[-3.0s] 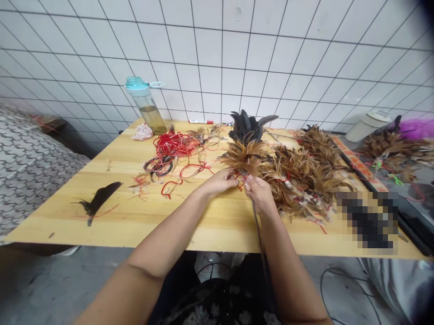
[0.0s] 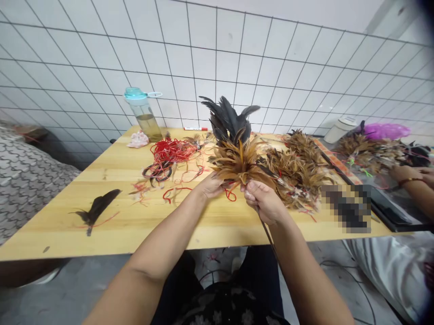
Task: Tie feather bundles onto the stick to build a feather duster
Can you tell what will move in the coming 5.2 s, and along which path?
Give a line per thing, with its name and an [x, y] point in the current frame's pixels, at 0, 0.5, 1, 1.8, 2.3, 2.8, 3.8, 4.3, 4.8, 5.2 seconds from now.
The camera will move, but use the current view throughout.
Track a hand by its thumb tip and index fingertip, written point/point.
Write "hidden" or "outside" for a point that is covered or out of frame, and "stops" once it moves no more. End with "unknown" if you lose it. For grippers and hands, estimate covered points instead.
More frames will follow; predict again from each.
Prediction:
feather duster on a stick: [237, 167] [247, 168] [256, 164] [242, 189] [246, 207] [273, 168] [238, 161] [247, 160] [234, 162] [235, 163]
long red string: hidden [190, 191] [196, 191] [181, 190] [220, 168] [212, 211] [214, 211] [212, 220] [212, 222] [214, 212]
right hand: [246, 182]/[246, 191] [254, 184]/[251, 194] [257, 174]/[252, 181] [252, 195]/[252, 198] [265, 213]/[265, 219] [275, 181]/[278, 194] [241, 172]/[241, 182] [249, 173]/[245, 179] [240, 180]/[242, 176] [235, 189]/[231, 192]

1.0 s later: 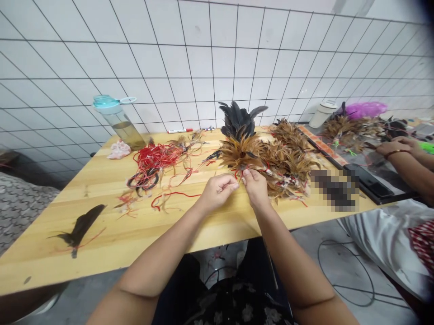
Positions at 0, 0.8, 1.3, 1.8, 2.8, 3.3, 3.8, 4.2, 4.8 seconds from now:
feather duster on a stick: [241, 158] [231, 184] [235, 202] [253, 160] [222, 157] [232, 155] [218, 159] [220, 160] [223, 162]
long red string: [180, 194] [167, 195] [206, 167] [205, 211] [206, 211] [205, 221] [204, 223] [205, 213] [206, 212]
left hand: [238, 185]/[235, 190] [222, 179]/[223, 183] [204, 164]/[203, 166] [230, 192]/[228, 192] [229, 174]/[229, 179] [230, 173]/[232, 177] [227, 170]/[230, 175] [227, 169]/[219, 181] [228, 174]/[220, 183]
right hand: [243, 168]/[239, 176] [241, 189]/[243, 192] [254, 206]/[254, 211] [256, 172]/[262, 185] [224, 168]/[227, 178] [235, 168]/[233, 174] [227, 176]/[230, 172] [223, 186]/[219, 189] [238, 176]/[230, 178]

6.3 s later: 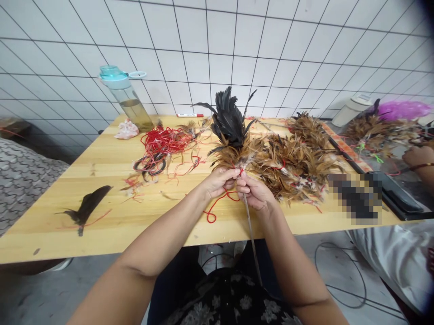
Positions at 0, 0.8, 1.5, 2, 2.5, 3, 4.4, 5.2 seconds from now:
feather duster on a stick: [237, 155] [257, 154] [251, 158] [247, 161] [245, 160] [241, 160] [241, 154] [229, 157]
small brown feather bundle: hidden hidden [288, 161] [295, 155] [260, 160] [252, 160] [251, 153] [240, 154]
left hand: [242, 172]/[235, 179] [237, 171]/[237, 172] [284, 172]/[282, 174] [293, 155]/[292, 153] [248, 163]/[249, 166] [242, 168]/[244, 172] [222, 170]/[222, 166] [232, 170]/[228, 180]
right hand: [239, 171]/[239, 176] [255, 165]/[255, 172] unknown

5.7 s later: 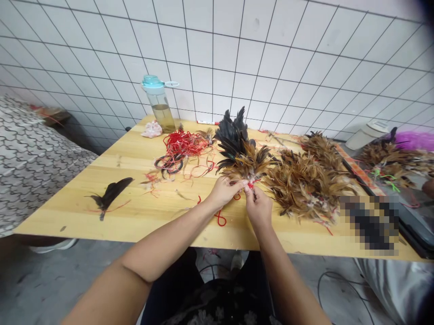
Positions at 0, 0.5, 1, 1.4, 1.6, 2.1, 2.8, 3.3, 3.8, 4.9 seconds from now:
feather duster on a stick: [245, 168] [256, 163] [264, 164] [259, 178] [258, 198] [254, 230] [260, 218] [305, 150] [261, 162] [260, 161]
long red string: [221, 215] [221, 213] [220, 215] [221, 218] [226, 206] [237, 182] [252, 189] [261, 194] [250, 196] [216, 192]
small brown feather bundle: [256, 166] [270, 161] [274, 160] hidden hidden hidden hidden hidden hidden hidden
left hand: [249, 181]/[245, 186] [252, 189]/[255, 181] [250, 191]/[250, 198] [249, 195]/[249, 199] [241, 181]/[240, 182] [229, 167]/[228, 169] unknown
right hand: [247, 187]/[247, 198] [256, 184]/[255, 196] [268, 184]/[270, 196] [272, 195]/[273, 199] [282, 207]/[279, 211] [289, 226]/[290, 235] [289, 220]/[286, 232] [299, 160]/[299, 173] [259, 175]/[261, 185] [255, 172]/[259, 183]

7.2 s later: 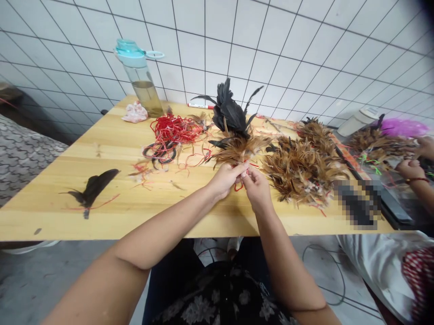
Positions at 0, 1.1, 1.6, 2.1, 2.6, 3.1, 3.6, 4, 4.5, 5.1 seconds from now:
feather duster on a stick: [239, 155] [244, 155] [245, 154] [243, 153] [254, 149] [244, 149] [250, 152] [253, 148] [261, 150] [262, 151]
long red string: [239, 186] [240, 186] [240, 184] [248, 173] [243, 182] [238, 186] [243, 185] [243, 183] [246, 182] [225, 177]
left hand: [253, 163]/[248, 173] [246, 171]/[249, 175] [248, 172]/[251, 179] [244, 173]/[243, 181] [255, 168]/[251, 167] [257, 167]/[250, 173] [256, 172]/[252, 177] [252, 165]/[248, 170] [249, 163]/[249, 166] [266, 190]/[267, 196]

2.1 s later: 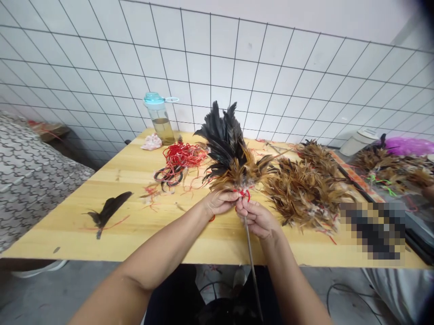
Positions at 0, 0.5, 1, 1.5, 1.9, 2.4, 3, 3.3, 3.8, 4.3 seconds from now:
feather duster on a stick: [239, 177] [249, 173] [241, 173] [246, 176] [249, 172] [257, 173] [258, 174] [268, 175] [251, 174] [255, 175]
long red string: [244, 196] [240, 204] [236, 208] [240, 208] [241, 205] [243, 204] [223, 199] [249, 202] [244, 218] [246, 219]
left hand: [240, 195]/[241, 203] [251, 191]/[248, 190] [253, 189]/[248, 196] [251, 195]/[250, 200] [247, 188]/[246, 192] [246, 186]/[246, 188] [262, 213]/[265, 218] [251, 194]/[252, 203] [253, 181]/[246, 188] [257, 181]/[248, 187]
right hand: [242, 200]/[240, 209] [249, 191]/[248, 201] [242, 195]/[241, 205] [251, 201]/[246, 205] [247, 195]/[248, 200] [253, 187]/[252, 194] [256, 194]/[256, 196] [261, 198]/[264, 201] [249, 196]/[252, 202] [252, 195]/[253, 203]

